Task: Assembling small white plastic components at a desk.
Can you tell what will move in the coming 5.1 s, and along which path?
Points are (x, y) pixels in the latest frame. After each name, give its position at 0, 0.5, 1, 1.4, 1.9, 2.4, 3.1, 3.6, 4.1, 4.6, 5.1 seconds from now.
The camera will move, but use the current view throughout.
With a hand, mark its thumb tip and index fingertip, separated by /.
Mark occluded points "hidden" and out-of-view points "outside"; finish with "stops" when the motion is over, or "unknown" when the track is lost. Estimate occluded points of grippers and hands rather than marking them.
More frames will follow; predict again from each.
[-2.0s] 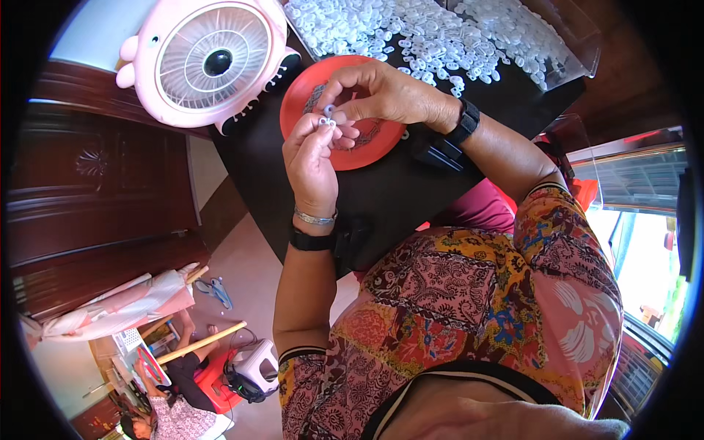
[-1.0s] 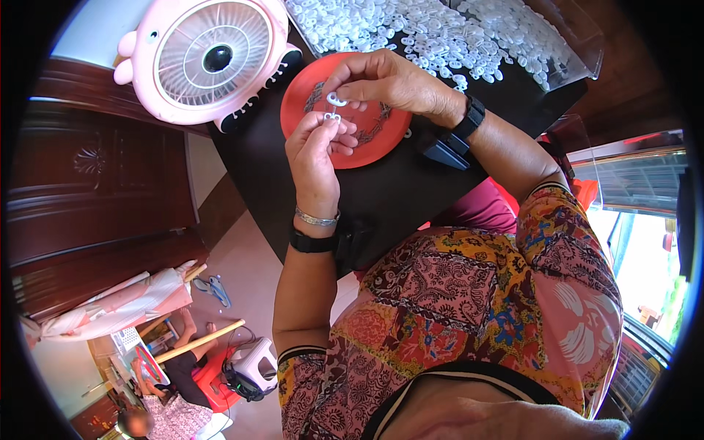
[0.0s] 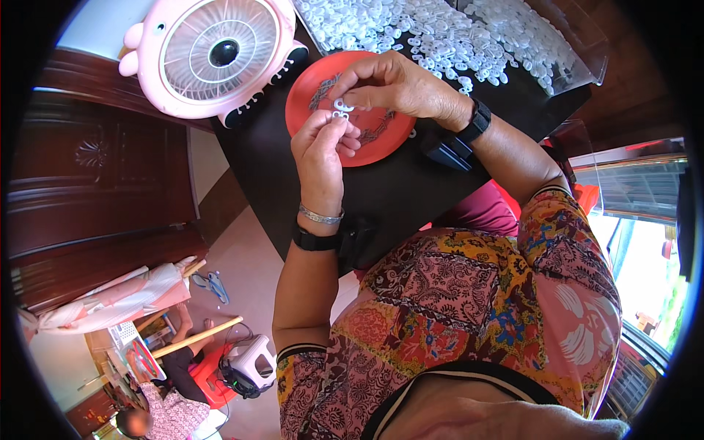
white plastic two-hole piece: hidden hidden hidden hidden hidden hidden hidden (397, 39) (349, 89) (340, 110) (308, 111)
left hand: (338, 117)/(348, 124) (337, 118)/(349, 127) (322, 115)/(341, 110) (325, 113)/(344, 110) (329, 116)/(351, 113) (321, 117)/(343, 115) (328, 115)/(349, 115) (333, 112)/(353, 114) (326, 113)/(349, 114) (344, 114)/(353, 125) (304, 112)/(321, 118)
right hand: (346, 101)/(335, 99) (346, 111)/(332, 107) (343, 129)/(327, 108) (342, 136)/(326, 113) (344, 130)/(332, 113) (370, 53)/(365, 34) outside (400, 42)/(401, 41) (359, 88)/(355, 83) (349, 113)/(355, 110) (364, 114)/(358, 104)

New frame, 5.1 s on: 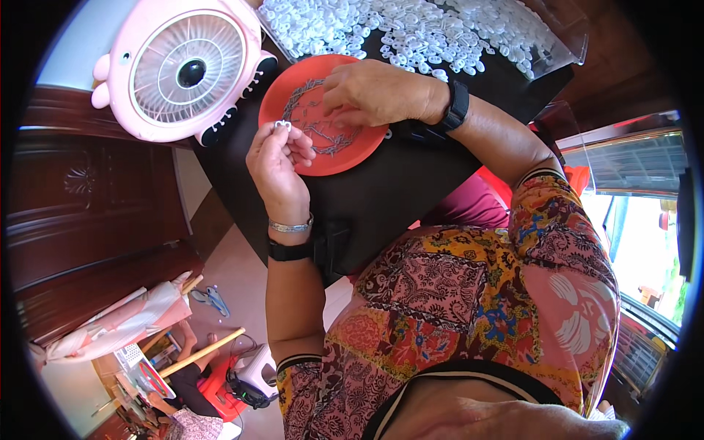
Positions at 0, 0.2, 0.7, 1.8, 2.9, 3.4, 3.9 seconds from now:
white plastic two-hole piece: (283, 125) (287, 123) (293, 122) (306, 120) (329, 126) (314, 127) (304, 123)
left hand: (278, 128)/(296, 132) (280, 126)/(298, 130) (289, 127)/(306, 130) (301, 124)/(319, 129) (324, 128)/(333, 132) (308, 131)/(322, 131) (299, 125)/(313, 128)
right hand: (341, 122)/(334, 112) (335, 124)/(329, 116) (338, 114)/(333, 107) (326, 106)/(334, 98) (320, 117)/(335, 121) (320, 123)/(331, 127) (322, 118)/(329, 115)

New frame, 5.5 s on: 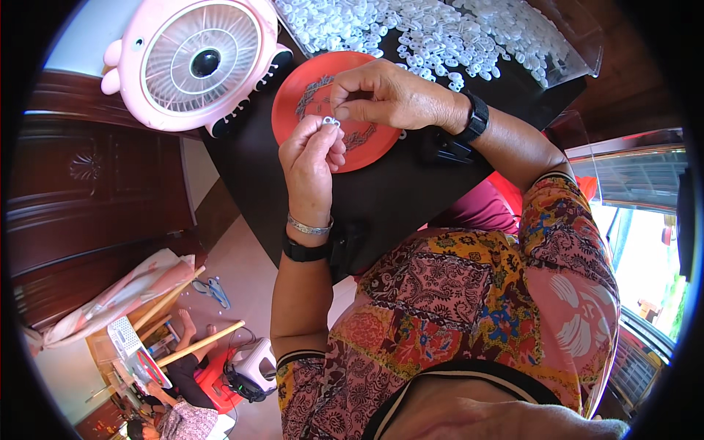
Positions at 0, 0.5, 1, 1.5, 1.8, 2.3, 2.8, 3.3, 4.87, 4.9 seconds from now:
white plastic two-hole piece: hidden (334, 124) (316, 121) (290, 120) (300, 120) (312, 120) (321, 119) (321, 119) (328, 121) (328, 122)
right hand: (342, 114)/(345, 113) (345, 120)/(352, 117) (336, 113)/(339, 111) (359, 93)/(353, 84) (394, 38)/(393, 34) (393, 57)/(395, 51) (340, 117)/(333, 113) (339, 121)/(329, 114) (335, 111)/(331, 110) (335, 112)/(332, 112)

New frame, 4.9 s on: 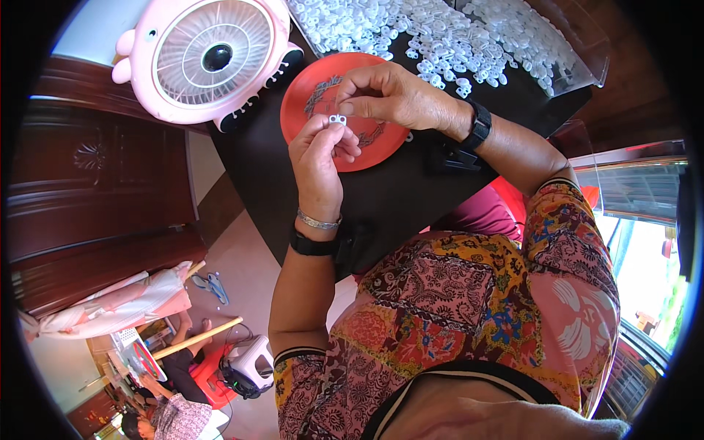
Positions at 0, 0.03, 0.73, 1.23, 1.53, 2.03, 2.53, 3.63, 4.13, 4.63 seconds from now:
white plastic two-hole piece: (338, 120) (338, 121) (341, 124) (347, 127) (344, 125) (332, 118) (341, 121) (323, 116) (314, 115) (313, 115)
white plastic curved piece: hidden hidden hidden hidden hidden (368, 119) hidden (347, 107) (340, 115) (342, 113)
small metal pin: (339, 112) (339, 113) hidden hidden hidden (337, 112) hidden (326, 109) (318, 108) (316, 108)
left hand: (334, 125)/(347, 131) (333, 125)/(347, 131) (343, 126)/(344, 144) (348, 129)/(348, 149) (347, 127)/(351, 146) (327, 120)/(342, 130) (341, 125)/(349, 137) (317, 120)/(333, 125) (310, 119)/(328, 122) (308, 120)/(327, 123)
right hand: (345, 110)/(341, 109) (345, 111)/(342, 111) (353, 120)/(362, 121) (357, 123)/(372, 122) (354, 126)/(368, 124) (346, 117)/(353, 118) (349, 119)/(353, 122) (351, 111)/(336, 106) (347, 110)/(336, 110) (348, 105)/(337, 108)

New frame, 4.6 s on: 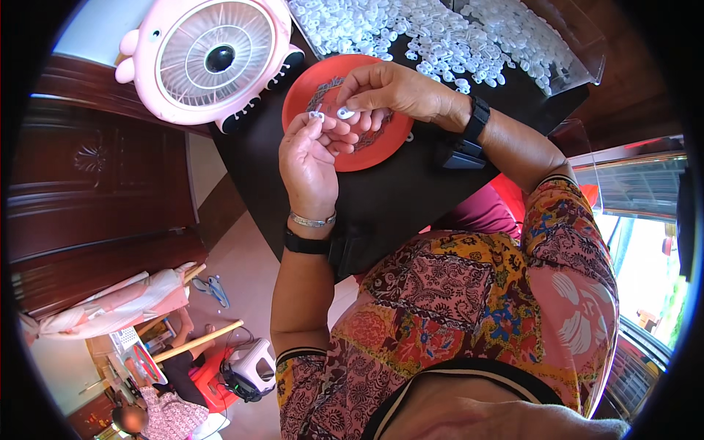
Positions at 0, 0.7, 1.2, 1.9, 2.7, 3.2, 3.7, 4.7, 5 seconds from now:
white plastic two-hole piece: (316, 115) (332, 116) (333, 116) (336, 115) (338, 116) (340, 119) stops
small metal pin: (319, 108) (334, 108) (336, 108) (338, 109) (340, 109) stops
left hand: (311, 120)/(329, 123) (329, 120)/(345, 120) unknown

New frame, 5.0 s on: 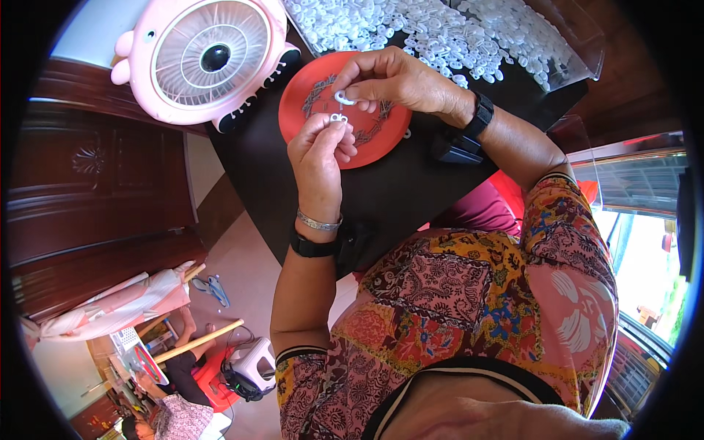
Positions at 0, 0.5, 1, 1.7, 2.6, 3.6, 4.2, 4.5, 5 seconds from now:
white plastic two-hole piece: (339, 118) (334, 117) (327, 117) (326, 119) (329, 119) (325, 115) (311, 115) stops
white plastic curved piece: (343, 98) (341, 107) (341, 107) (345, 104) (345, 110) hidden (376, 127) (376, 127) hidden
left hand: (339, 121)/(348, 127) (328, 119)/(341, 117) (322, 123)/(336, 122) (321, 126)/(339, 129) (323, 126)/(340, 131) (322, 120)/(337, 123) (305, 120)/(313, 118) (307, 118)/(311, 115) (308, 118)/(318, 116)
right hand: (349, 95)/(337, 94) (347, 103)/(336, 101) (347, 106)/(335, 103) (350, 104)/(338, 102) (349, 112)/(338, 110) (350, 123)/(346, 120) (346, 114)/(342, 106) (348, 109)/(342, 101) (362, 144)/(351, 138)

